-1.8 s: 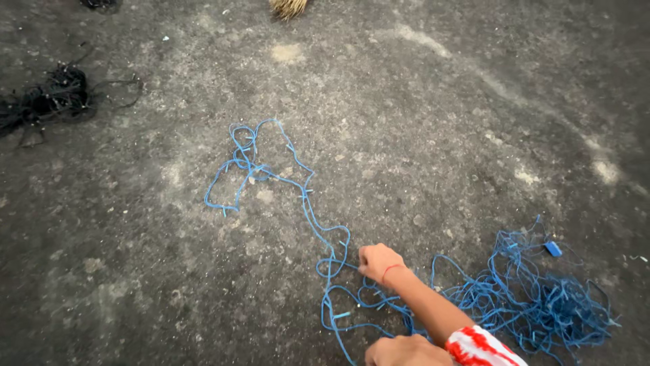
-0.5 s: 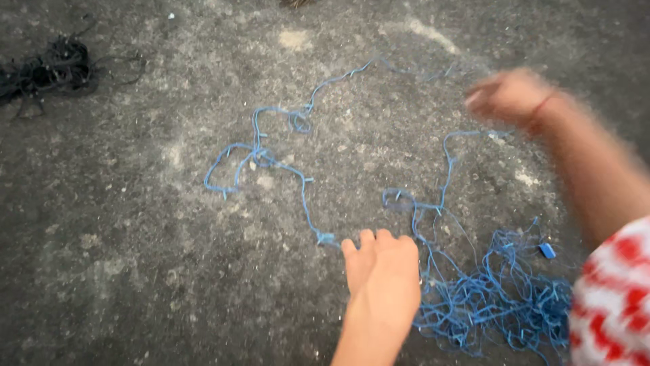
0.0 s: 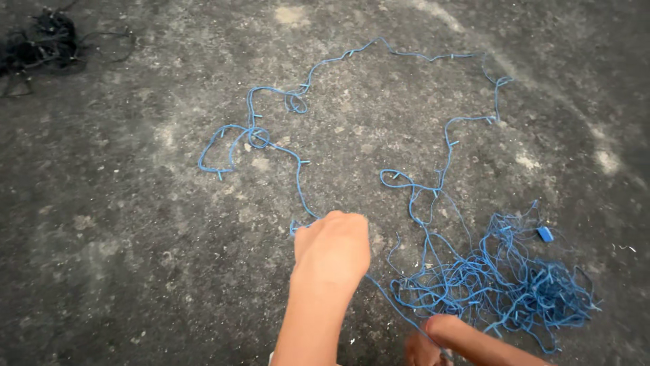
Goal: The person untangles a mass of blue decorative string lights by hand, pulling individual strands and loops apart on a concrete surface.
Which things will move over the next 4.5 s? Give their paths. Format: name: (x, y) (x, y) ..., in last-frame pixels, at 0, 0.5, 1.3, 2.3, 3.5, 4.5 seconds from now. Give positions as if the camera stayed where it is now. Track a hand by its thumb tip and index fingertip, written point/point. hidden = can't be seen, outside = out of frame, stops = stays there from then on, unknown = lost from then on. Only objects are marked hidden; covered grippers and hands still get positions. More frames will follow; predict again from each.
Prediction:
blue string lights: (493, 280) (492, 279) (542, 280) (623, 335) (561, 307) (542, 296)
left hand: (352, 241)/(355, 242) (359, 238)/(359, 235) (328, 231)/(333, 238) (324, 252)/(325, 243) (334, 202)/(332, 196) (479, 327)/(488, 309)
right hand: (382, 308)/(380, 300) (336, 280)/(341, 263) (502, 325)/(515, 315) outside (510, 333)/(515, 333) (489, 332)/(489, 322)

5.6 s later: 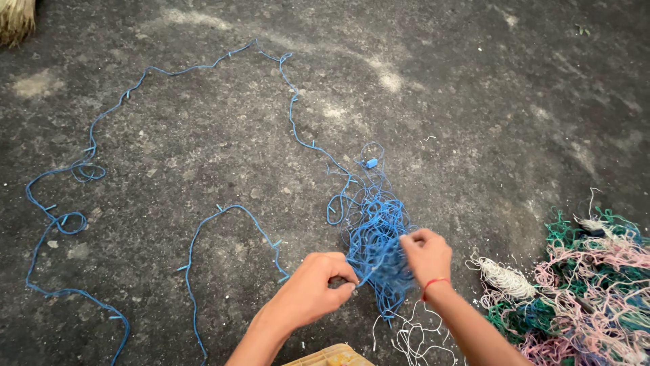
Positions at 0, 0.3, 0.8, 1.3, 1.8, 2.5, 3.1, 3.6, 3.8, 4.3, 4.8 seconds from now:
left hand: (349, 288)/(352, 283) (344, 283)/(346, 278) (326, 262)/(325, 259) (340, 271)/(341, 266) (341, 263)/(344, 261) (330, 285)/(332, 262) (341, 270)/(343, 261) (349, 266)/(348, 250) (351, 267)/(350, 251) (341, 262)/(341, 251) (343, 260)/(344, 255)
right hand: (404, 238)/(409, 242) (441, 234)/(447, 238) (437, 246)/(435, 248) (354, 297)/(341, 267) (342, 288)/(340, 253) (342, 290)/(350, 256) (374, 262)/(370, 249) (379, 268)/(376, 234) (384, 265)/(366, 248) (407, 260)/(400, 254) (422, 279)/(417, 262)

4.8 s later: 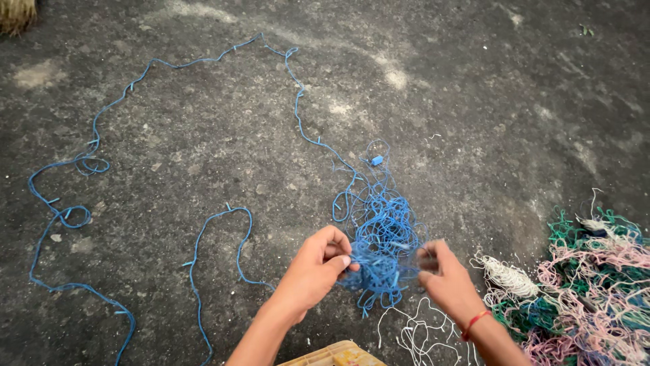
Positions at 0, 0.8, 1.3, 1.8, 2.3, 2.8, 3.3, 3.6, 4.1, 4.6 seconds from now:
left hand: (346, 257)/(347, 252) (311, 229)/(310, 224) (314, 249)/(316, 243) (308, 245)/(311, 237) (345, 253)/(346, 248) (345, 242)/(345, 236) (338, 234)/(338, 227) (286, 209)/(281, 204) (319, 231)/(319, 225) (340, 248)/(341, 241)
right hand: (423, 276)/(417, 259) (393, 268)/(385, 270) (470, 232)/(466, 225) (506, 234)/(514, 231) (431, 272)/(430, 263) (352, 287)/(348, 261) (361, 275)/(359, 268) (438, 256)/(434, 257) (459, 253)/(454, 249) (342, 290)/(338, 271)

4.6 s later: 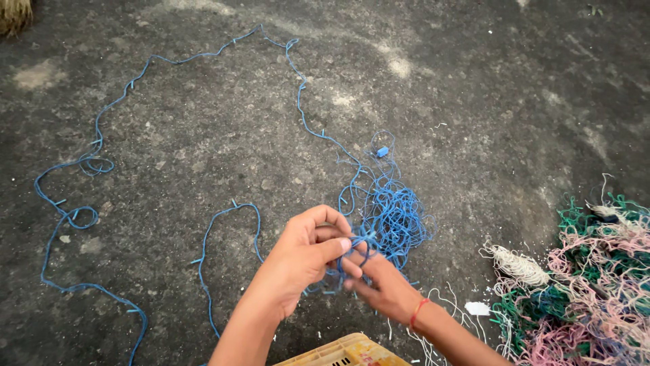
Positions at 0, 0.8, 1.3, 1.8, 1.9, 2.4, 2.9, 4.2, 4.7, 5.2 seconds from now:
left hand: (345, 242)/(346, 235) (311, 248)/(315, 241) (274, 235)/(276, 228) (314, 239)/(316, 230) (330, 246)/(330, 236) (344, 254)/(335, 241) (301, 228)/(314, 225) (167, 217)/(172, 200) (335, 288)/(349, 249) (328, 269)/(314, 243)
right hand: (349, 285)/(344, 265) (534, 235)/(527, 236) (637, 213)/(623, 204) (592, 198)/(600, 197) (524, 208)/(528, 198) (373, 256)/(365, 245) (419, 273)/(423, 275) (379, 269)/(383, 270) (352, 281)/(367, 281) (378, 276)/(383, 271)

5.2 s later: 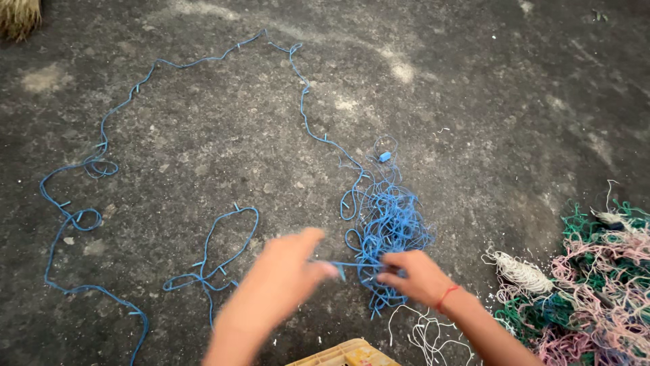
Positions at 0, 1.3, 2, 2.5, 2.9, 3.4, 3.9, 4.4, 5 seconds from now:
left hand: (329, 274)/(315, 247) (355, 262)/(347, 264) (347, 254)/(342, 261) (349, 267)/(344, 271) (336, 251)/(332, 254) (356, 269)/(350, 269) (314, 250)/(308, 249) (284, 247)/(274, 239) (330, 260)/(326, 252)
right hand: (379, 281)/(383, 275) (371, 296)/(370, 287) (406, 274)/(406, 269) (404, 246)/(405, 252) (409, 255)/(416, 248) (386, 275)/(384, 251) (410, 273)/(411, 262) (458, 259)/(463, 252) (369, 279)/(366, 229)

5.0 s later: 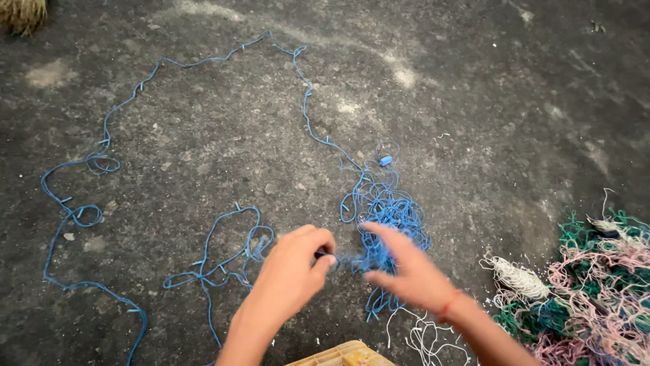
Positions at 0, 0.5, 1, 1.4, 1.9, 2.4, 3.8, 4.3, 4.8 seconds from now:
blue string lights: (392, 226) (391, 232) (406, 228) (389, 229) (386, 229) (384, 230) (387, 222) stops
left hand: (332, 259)/(328, 251) (235, 258)/(233, 252) (194, 277)/(184, 264) (347, 287)/(348, 247) (351, 256)/(343, 257) (345, 243)/(342, 250) (363, 264)/(354, 270) (212, 202)/(208, 221) (184, 191)/(182, 214)
right hand: (370, 279)/(367, 229) (392, 267)/(395, 264) (472, 210)/(475, 217) (380, 290)/(369, 260) (387, 281)/(387, 267) (395, 300)/(391, 277) (382, 233)/(379, 241) (512, 234)/(498, 234) (543, 228)/(541, 223)

